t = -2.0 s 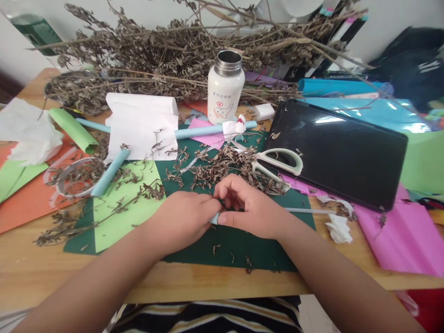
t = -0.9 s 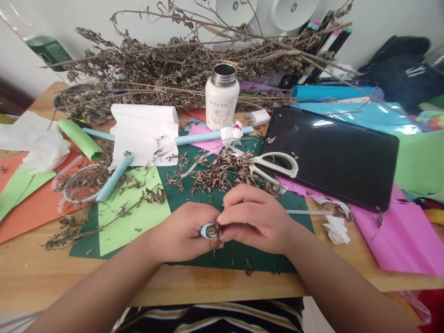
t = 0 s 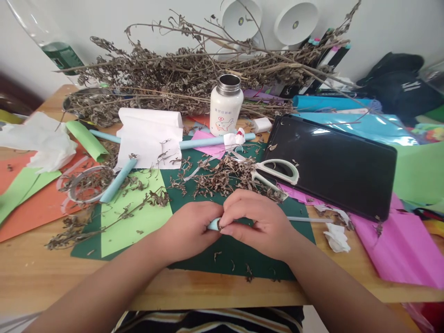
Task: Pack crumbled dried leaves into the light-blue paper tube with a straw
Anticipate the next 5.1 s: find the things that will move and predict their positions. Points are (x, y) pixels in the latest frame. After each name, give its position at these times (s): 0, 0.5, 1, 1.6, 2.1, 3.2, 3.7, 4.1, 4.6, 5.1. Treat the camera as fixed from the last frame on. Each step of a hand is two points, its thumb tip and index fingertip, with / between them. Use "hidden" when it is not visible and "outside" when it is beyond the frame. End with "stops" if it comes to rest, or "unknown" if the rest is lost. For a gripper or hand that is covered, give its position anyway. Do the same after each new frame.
light-blue paper tube: (214, 225) (220, 235) (214, 230) (211, 229) (218, 236) (215, 241) (216, 242) (218, 236) (216, 233) (215, 234)
left hand: (221, 223)/(220, 231) (214, 230)/(217, 230) (219, 226)/(216, 232) (221, 232)/(214, 239) (214, 231)/(221, 233) (220, 234)/(219, 244) (223, 238)/(224, 245) (218, 230)/(222, 235) (225, 227)/(224, 238) (225, 230)/(224, 240)
right hand: (223, 226)/(224, 230) (226, 232)/(236, 226) (221, 229)/(230, 226) (221, 233)/(220, 230) (226, 234)/(222, 216) (229, 238)/(232, 234) (224, 243)/(233, 236) (231, 231)/(238, 233) (230, 227)/(227, 227) (231, 233)/(226, 235)

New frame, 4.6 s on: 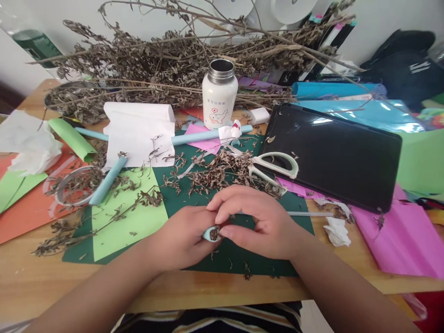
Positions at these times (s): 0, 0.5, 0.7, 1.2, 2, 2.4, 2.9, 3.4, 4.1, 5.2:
light-blue paper tube: (210, 234) (209, 236) (210, 237) (218, 234) (211, 234) (212, 237) (211, 230) (209, 233) (212, 231) (200, 223)
left hand: (219, 228)/(219, 239) (219, 231)/(218, 241) (220, 232)/(219, 242) (211, 232)/(219, 232) (222, 245)/(221, 252) (222, 246)/(223, 254) (223, 234)/(225, 235) (223, 241)/(221, 247) (227, 239)/(224, 243) (203, 218)/(205, 227)
right hand: (224, 229)/(220, 230) (224, 237)/(218, 239) (225, 238)/(221, 243) (225, 232)/(231, 233) (223, 238)/(221, 248) (221, 237)/(219, 243) (215, 241)/(216, 237) (230, 232)/(225, 241) (228, 224)/(226, 236) (222, 229)/(201, 228)

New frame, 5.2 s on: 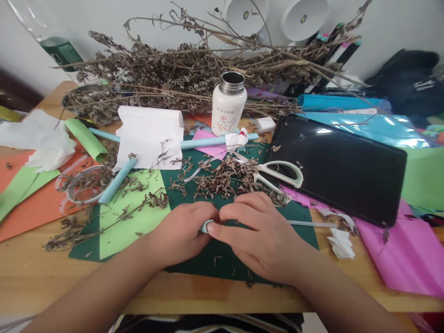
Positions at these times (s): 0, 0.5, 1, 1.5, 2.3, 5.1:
light-blue paper tube: (206, 227) (214, 237) (215, 238) (217, 247) (307, 280) (313, 292)
translucent plastic straw: (294, 223) (294, 223) (294, 223) (294, 223) outside hidden
left hand: (209, 221)/(210, 231) (217, 231)/(221, 236) (216, 237)/(217, 243) (237, 258)/(218, 259) (326, 272)/(313, 295) (305, 299)/(308, 302)
right hand: (229, 234)/(209, 231) (237, 216)/(232, 218) (226, 232)/(228, 236) (247, 244)/(241, 214) outside unknown

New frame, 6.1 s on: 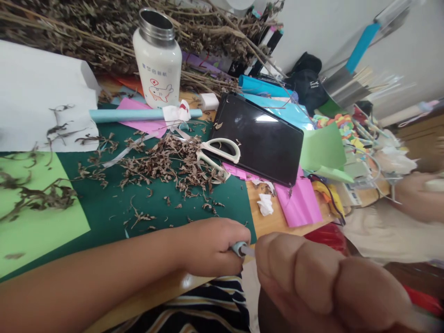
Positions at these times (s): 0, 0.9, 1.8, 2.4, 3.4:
translucent plastic straw: (251, 252) (357, 251) (341, 249) (404, 277) (385, 259)
left hand: (238, 260)/(235, 259) (235, 253)/(242, 259) (237, 261)/(248, 267) (232, 258)/(230, 256) (235, 255)/(242, 261)

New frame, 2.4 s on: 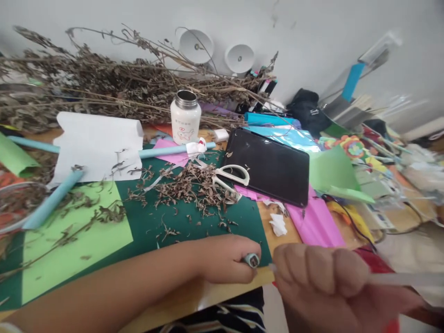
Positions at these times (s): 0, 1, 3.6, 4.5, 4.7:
light-blue paper tube: (251, 261) (251, 262) (258, 265) (250, 264) (228, 251)
translucent plastic straw: (382, 279) (346, 256) (400, 309) (392, 280) outside
left hand: (249, 274)/(246, 271) (252, 272)/(258, 278) (255, 276)/(255, 276) (256, 276)/(267, 285) unknown
right hand: outside/(350, 295) (379, 286)/(317, 284) (433, 328)/(346, 304) (338, 290)/(296, 286) (388, 292)/(329, 296)

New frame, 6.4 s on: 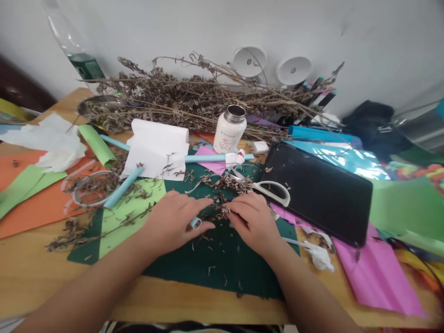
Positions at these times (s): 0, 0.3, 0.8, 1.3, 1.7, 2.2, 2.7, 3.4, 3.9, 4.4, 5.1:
light-blue paper tube: (195, 223) (193, 218) (200, 232) (209, 244) (214, 246) (188, 228) (189, 219) (202, 227) (204, 236) stops
dried leafy sprig: hidden hidden (222, 244) (222, 244) (214, 241) (203, 239) (210, 231) (226, 227) (234, 228) (246, 222) (295, 165)
left hand: (210, 224)/(208, 204) (202, 212)/(198, 207) (217, 239)/(210, 217) (217, 240)/(214, 240) (225, 249)/(211, 240) (206, 232)/(197, 234) (212, 223)/(203, 228) (222, 230)/(216, 231) (223, 239)/(209, 250) (220, 237)/(208, 247) (217, 239)/(212, 239)
right hand: (229, 212)/(223, 210) (229, 213)/(224, 212) (243, 205)/(239, 204) (246, 210)/(244, 208) (263, 203)/(264, 198) (247, 223)/(249, 226) (225, 236)/(223, 232) (223, 223)/(232, 239) (238, 214)/(234, 227) (275, 192)/(270, 202) (320, 155)/(316, 162)

